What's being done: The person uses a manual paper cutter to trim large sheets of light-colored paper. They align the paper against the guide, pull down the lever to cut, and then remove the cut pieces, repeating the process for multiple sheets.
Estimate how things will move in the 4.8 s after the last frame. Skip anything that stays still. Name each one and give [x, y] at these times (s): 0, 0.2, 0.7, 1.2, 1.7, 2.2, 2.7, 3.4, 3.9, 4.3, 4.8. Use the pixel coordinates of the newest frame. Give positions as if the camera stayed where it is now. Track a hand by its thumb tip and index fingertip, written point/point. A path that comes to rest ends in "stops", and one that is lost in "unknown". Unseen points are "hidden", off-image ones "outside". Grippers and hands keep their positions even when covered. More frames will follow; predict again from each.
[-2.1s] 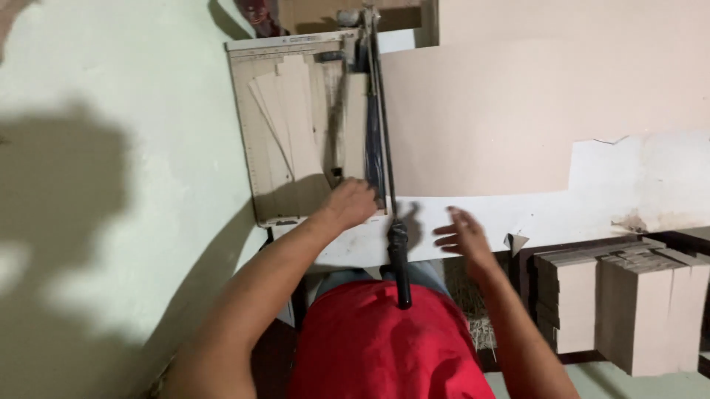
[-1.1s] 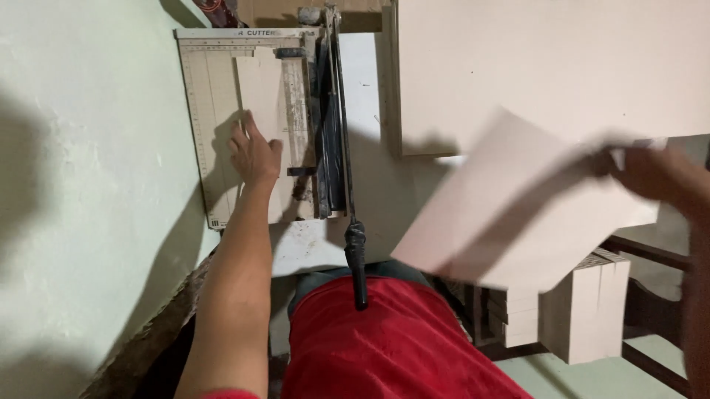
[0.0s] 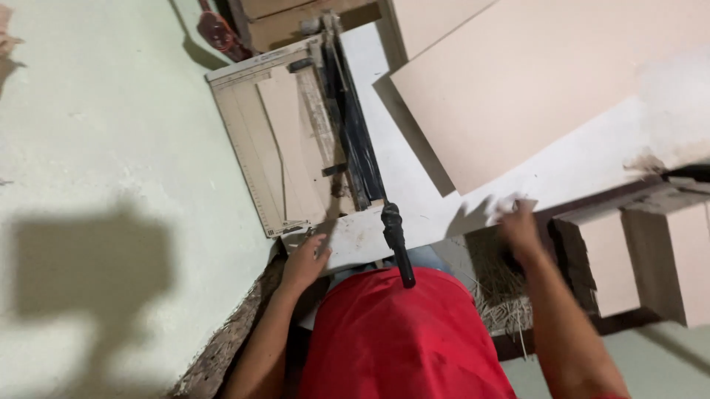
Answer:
large beige paper sheet: [521, 83] [514, 85] [467, 123] [460, 131] [452, 94] [453, 91] [437, 95] [445, 95] [445, 95] [450, 98] [438, 95]
beige paper strip: hidden hidden hidden hidden hidden hidden hidden [347, 113] [335, 130] [286, 152] [281, 142]
left hand: [329, 248]/[321, 237] [318, 245]/[310, 236] [338, 214]/[333, 203] [335, 209]/[333, 198] [354, 168]/[345, 139] [360, 170]/[345, 123] [359, 170]/[346, 124] [359, 169]/[347, 124] [377, 188]/[368, 194] [309, 188]/[318, 171] [360, 168]/[344, 131]
right hand: [498, 217]/[506, 207] [522, 154]/[532, 163] [453, 199]/[459, 206] [456, 207]/[460, 216] [416, 175]/[414, 182] [415, 178]/[415, 192] [373, 245]/[391, 200] [386, 238]/[393, 202] [414, 208]/[407, 198] [456, 152]/[458, 164] [420, 165]/[417, 176]

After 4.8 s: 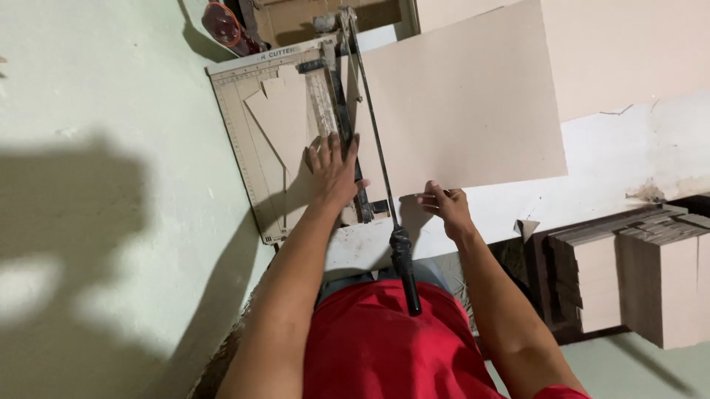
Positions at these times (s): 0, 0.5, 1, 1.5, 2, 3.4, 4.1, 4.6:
large beige paper sheet: [455, 109] [449, 113] [453, 112] [453, 112] [453, 112] [436, 110] [444, 113] [444, 113]
beige paper strip: hidden hidden [361, 121] [360, 124] [342, 140] [293, 139] [293, 139] hidden
beige paper strip: hidden hidden hidden hidden hidden hidden [367, 123] [302, 131]
left hand: [368, 181]/[354, 140] [368, 182]/[355, 134] [369, 183]/[358, 132] [375, 184]/[360, 135] [367, 213]/[361, 213] [368, 181]/[357, 134] [375, 180]/[369, 143] [333, 202]/[333, 207]
right hand: [430, 181]/[425, 191] [388, 243]/[404, 211] [393, 249]/[399, 215] [385, 264]/[407, 220] [427, 223]/[428, 214] [399, 231]/[407, 212] [386, 264]/[414, 220] [460, 178]/[471, 185]

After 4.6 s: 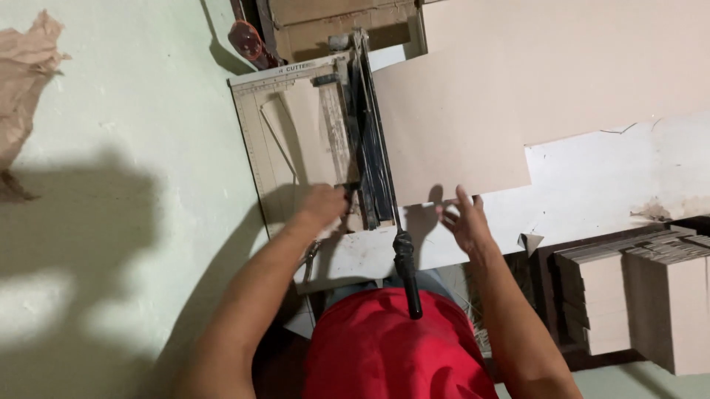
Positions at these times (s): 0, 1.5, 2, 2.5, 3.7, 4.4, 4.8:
large beige paper sheet: [449, 127] [449, 127] [449, 127] [449, 127] [422, 126] [427, 124] [435, 131]
beige paper strip: hidden [368, 131] [372, 135] [351, 146] [306, 144] [306, 144] hidden
beige paper strip: hidden hidden hidden hidden hidden [372, 138] [307, 149]
left hand: [337, 207]/[337, 212] [375, 192]/[366, 143] [380, 190]/[369, 143] [364, 210]/[360, 215] [375, 187]/[363, 144] [373, 168]/[379, 160] [321, 207]/[329, 198]
right hand: [459, 186]/[471, 195] [392, 251]/[402, 226] [389, 256]/[404, 227] [451, 199]/[463, 201] [385, 268]/[403, 226] [424, 240]/[425, 219] [487, 172]/[493, 158]

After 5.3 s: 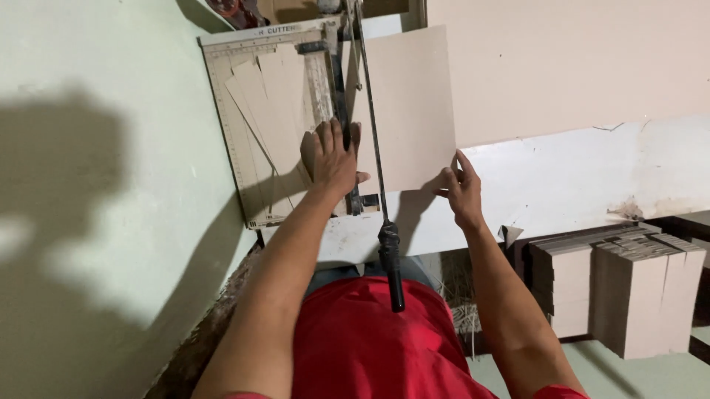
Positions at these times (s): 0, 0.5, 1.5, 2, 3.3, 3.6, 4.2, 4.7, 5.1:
large beige paper sheet: [405, 111] [403, 110] [415, 106] [393, 114] [398, 112] [399, 110] [404, 129] [383, 117] [382, 112]
beige paper strip: hidden hidden hidden hidden [363, 115] [331, 126] [289, 117] stops
left hand: [365, 174]/[354, 126] [361, 178]/[349, 125] [336, 183]/[331, 193] [357, 170]/[351, 128] [369, 160]/[366, 151] [353, 207]/[352, 210] [341, 168]/[350, 149] [362, 167]/[358, 123] [362, 174]/[356, 120]
right hand: [447, 166]/[457, 146] [359, 260]/[393, 211] [442, 170]/[470, 149] [431, 172]/[441, 152] [392, 241]/[404, 209] [416, 177]/[441, 158] [427, 191]/[433, 174] [408, 181]/[417, 164] [408, 191]/[420, 165]

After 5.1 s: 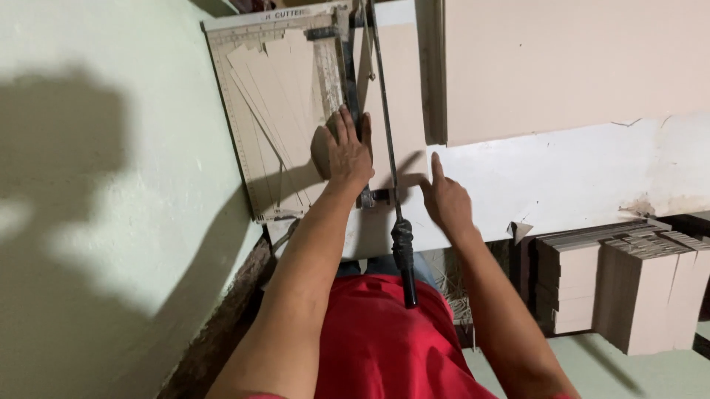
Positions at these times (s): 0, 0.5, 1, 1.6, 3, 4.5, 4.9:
paper cutter lever with black handle: [399, 219] [393, 205] [402, 216] stops
beige paper strip: hidden hidden [374, 112] [298, 116] [300, 110] stops
left hand: [370, 170]/[364, 115] [371, 170]/[366, 115] [377, 149]/[380, 152] [317, 192]/[322, 183] [312, 144]/[275, 102] [369, 153]/[360, 102] [369, 168]/[365, 115]
right hand: [418, 189]/[430, 162] [385, 238]/[398, 204] [416, 195]/[418, 190] [396, 163]/[435, 137] [411, 171]/[422, 161] [410, 163]/[410, 147] [415, 183]/[414, 169]

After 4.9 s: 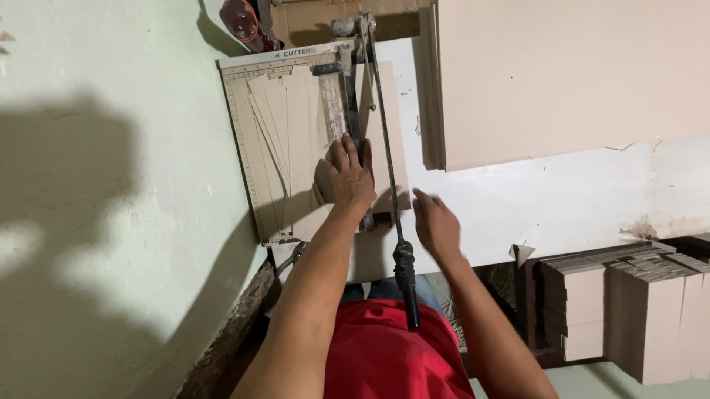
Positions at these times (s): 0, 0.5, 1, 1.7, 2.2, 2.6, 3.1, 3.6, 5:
paper cutter lever with black handle: [402, 241] [394, 227] [403, 239] [403, 239] [403, 239] [403, 239] [403, 239] [395, 236] [401, 250]
large beige paper sheet: [383, 135] [392, 139] [392, 139] [392, 128] [379, 140] [375, 137] [376, 137] [375, 136] [365, 217]
beige paper strip: hidden [369, 130] [369, 146] [333, 157] [306, 143] [304, 134] stops
left hand: [369, 193]/[365, 144] [371, 192]/[365, 142] [390, 184]/[398, 190] [348, 245]/[343, 253] [320, 224]/[325, 220] [363, 191]/[367, 163] [374, 191]/[366, 146] [372, 193]/[368, 144] [342, 228]/[343, 228]
right hand: [413, 209]/[413, 194] [390, 266]/[399, 231] [413, 246]/[408, 232] [406, 186]/[416, 174] [399, 198]/[396, 182] [394, 185]/[392, 185] [407, 215]/[405, 198] [392, 273]/[404, 237] [443, 296]/[454, 254]

